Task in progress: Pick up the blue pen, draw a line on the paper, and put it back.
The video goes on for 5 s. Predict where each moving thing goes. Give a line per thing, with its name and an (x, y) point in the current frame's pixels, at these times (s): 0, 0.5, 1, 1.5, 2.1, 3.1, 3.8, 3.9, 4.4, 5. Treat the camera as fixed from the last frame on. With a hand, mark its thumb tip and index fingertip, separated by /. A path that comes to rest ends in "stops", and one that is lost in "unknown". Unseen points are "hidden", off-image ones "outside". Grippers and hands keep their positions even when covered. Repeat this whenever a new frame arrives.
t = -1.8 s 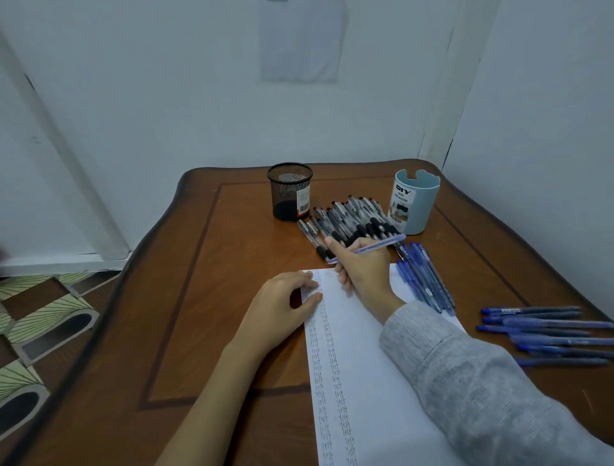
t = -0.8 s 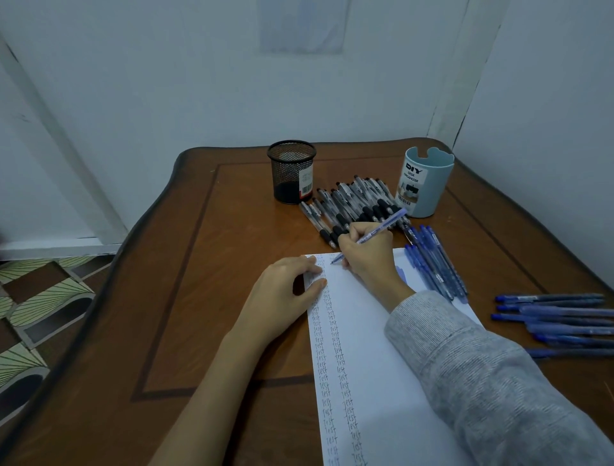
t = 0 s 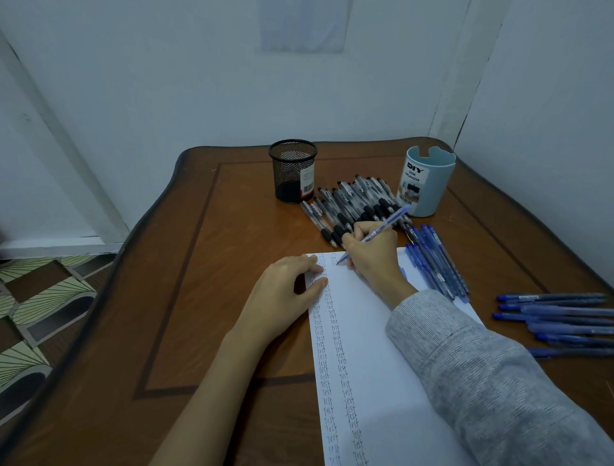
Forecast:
light purple-blue stick pen: (374, 233) (376, 233) (411, 221) (492, 266) (496, 265) (470, 280) (478, 244) (470, 249) (463, 260) (463, 260)
translucent blue pen cap: (403, 273) (403, 273) (403, 273) (403, 273) (396, 278) (410, 272) (458, 222) (451, 229) (448, 237) (448, 237)
blue retractable pen: (552, 297) (552, 297) (552, 297) (552, 297) (552, 297) (552, 297) (552, 297) (552, 297) (552, 297) (506, 276)
left hand: (324, 279)/(324, 264) (323, 279)/(324, 264) (322, 277)/(322, 265) (340, 273)/(348, 269) (392, 274)/(391, 271) (400, 273)/(412, 266) (351, 277)/(350, 262) (347, 282)/(344, 268) stops
right hand: (348, 237)/(358, 249) (351, 237)/(359, 248) (367, 199)/(379, 231) (463, 257)/(455, 260) (490, 252)/(485, 256) (458, 279)/(450, 267) (472, 255)/(476, 253) (465, 255)/(469, 256) (485, 253)/(481, 256) (527, 285)/(520, 279)

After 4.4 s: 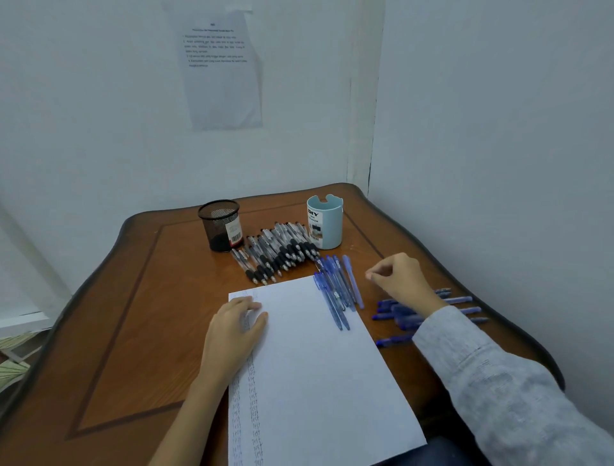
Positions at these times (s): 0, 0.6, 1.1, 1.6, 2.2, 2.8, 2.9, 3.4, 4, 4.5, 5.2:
blue retractable pen: (439, 291) (392, 288) (335, 296) (308, 271) (283, 262) (285, 267) (285, 267) (289, 265) (289, 265) (284, 255) (276, 256)
left hand: (263, 311)/(261, 301) (263, 315)/(262, 302) (241, 304)/(247, 298) (248, 314)/(251, 300) stops
right hand: (365, 272)/(365, 274) (396, 291)/(392, 288) (305, 302)/(341, 296) (291, 266)/(282, 268) (245, 261)/(262, 281) (264, 279)/(267, 285) (264, 280)/(267, 284) (267, 277)/(270, 283) (268, 278)/(270, 285) (272, 245)/(268, 259) (270, 245)/(269, 249)

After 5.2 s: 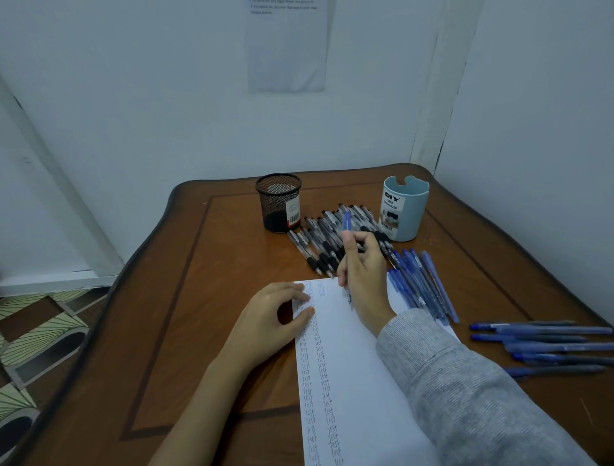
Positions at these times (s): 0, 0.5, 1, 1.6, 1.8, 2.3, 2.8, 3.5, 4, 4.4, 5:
blue retractable pen: (347, 245) (346, 249) (412, 250) (430, 277) (436, 284) stops
light purple-blue stick pen: (555, 330) (555, 330) (555, 330) (555, 330) (555, 330) (531, 322) (451, 291) (433, 316) (450, 314) (424, 282) (376, 247)
translucent blue pen cap: (511, 330) (511, 330) (511, 330) (511, 330) (511, 330) (510, 329) (444, 291) (395, 313) (413, 314) (408, 318) (408, 318)
right hand: (346, 233)/(341, 237) (343, 238)/(340, 235) (405, 248)/(404, 246) (428, 262)/(426, 259) (452, 276)/(443, 273) (505, 324)/(497, 312) (449, 295)/(437, 279) (391, 309)/(402, 318) (407, 309)/(418, 298) (420, 293)/(408, 274) (339, 243)/(332, 253)

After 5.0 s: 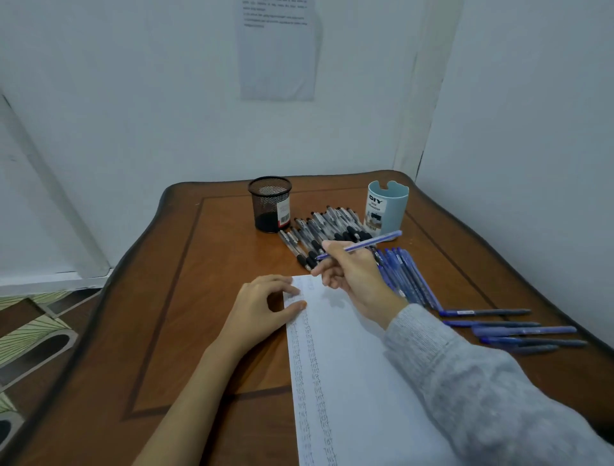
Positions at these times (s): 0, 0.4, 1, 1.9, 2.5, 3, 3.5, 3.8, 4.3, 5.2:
light purple-blue stick pen: (360, 245) (343, 256) (339, 257) (342, 256) (348, 253) (371, 254) (464, 280) (451, 287) (447, 289) (423, 291)
translucent blue pen cap: (389, 308) (389, 308) (389, 308) (389, 308) (389, 308) (389, 308) (389, 308) (389, 308) (385, 305) (381, 290)
left hand: (304, 301)/(300, 291) (305, 303)/(300, 290) (303, 304)/(298, 290) (303, 303)/(299, 289) (303, 304)/(299, 289) (301, 303)/(297, 291) (306, 293)/(300, 296) (383, 308)/(379, 290) (397, 300)/(394, 296) (381, 292)/(384, 285)
right hand: (327, 240)/(320, 250) (308, 254)/(323, 275) (313, 268)/(320, 279) (317, 269)/(326, 279) (320, 261)/(326, 275) (348, 247)/(350, 268) (443, 276)/(436, 280) (438, 289)/(434, 284) (437, 291)/(434, 287) (443, 293)/(435, 284)

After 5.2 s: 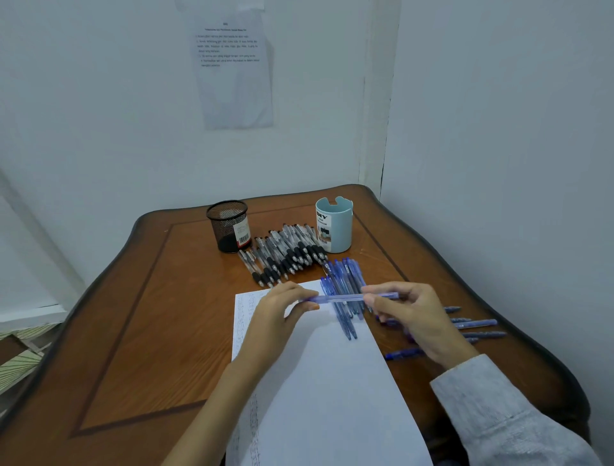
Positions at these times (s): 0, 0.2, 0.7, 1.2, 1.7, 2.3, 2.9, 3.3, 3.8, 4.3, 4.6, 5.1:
light purple-blue stick pen: (352, 298) (336, 308) (357, 280) (365, 286) stops
translucent blue pen cap: (318, 300) (308, 299) (345, 263) (358, 265) stops
blue retractable pen: (449, 309) (449, 309) (449, 309) (449, 309) (399, 311) (357, 300) (333, 264) (294, 270) (285, 271) (296, 272) (289, 274) (290, 274)
left hand: (315, 302)/(319, 295) (302, 299)/(308, 290) (312, 313)/(304, 293) (312, 315)/(303, 296) (312, 317)/(304, 299) (264, 304)/(274, 296) (247, 310)/(251, 298) (252, 313)/(251, 301) (252, 312)/(251, 301) (251, 314)/(250, 302) stops
right hand: (363, 298)/(358, 290) (358, 318)/(354, 306) (361, 290)/(366, 289) (390, 290)/(387, 287) (398, 306)/(394, 306) (321, 305)/(358, 301) (319, 236)/(292, 267) (257, 269)/(273, 282) (249, 267)/(272, 288) (273, 279)/(280, 291) (270, 283)/(273, 292) (269, 285)/(273, 294)

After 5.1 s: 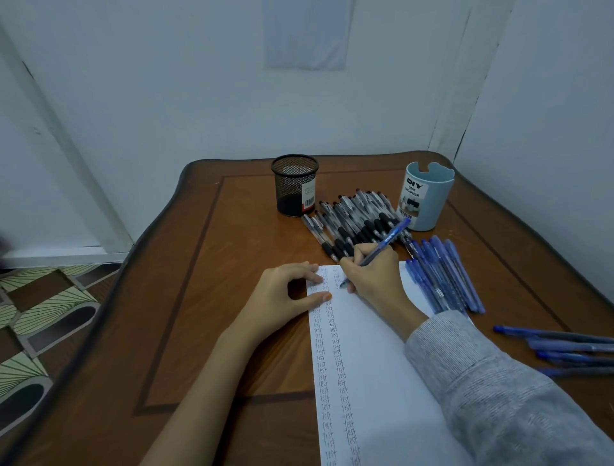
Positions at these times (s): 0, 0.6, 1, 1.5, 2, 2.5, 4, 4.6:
blue retractable pen: (376, 251) (377, 251) (375, 250) (369, 234) (359, 239) (365, 245) (463, 278) (463, 278)
left hand: (327, 297)/(324, 279) (328, 297)/(324, 278) (328, 296)/(325, 279) (331, 294)/(327, 282) (326, 288)/(326, 284) (339, 296)/(325, 282) (365, 289)/(361, 280) (420, 330)/(408, 304)
right hand: (345, 260)/(356, 273) (347, 259)/(356, 271) (350, 260)/(358, 272) (366, 227)/(351, 241) (359, 229)/(340, 240) (366, 236)/(352, 232) (562, 297)/(550, 292) (529, 321)/(522, 319)

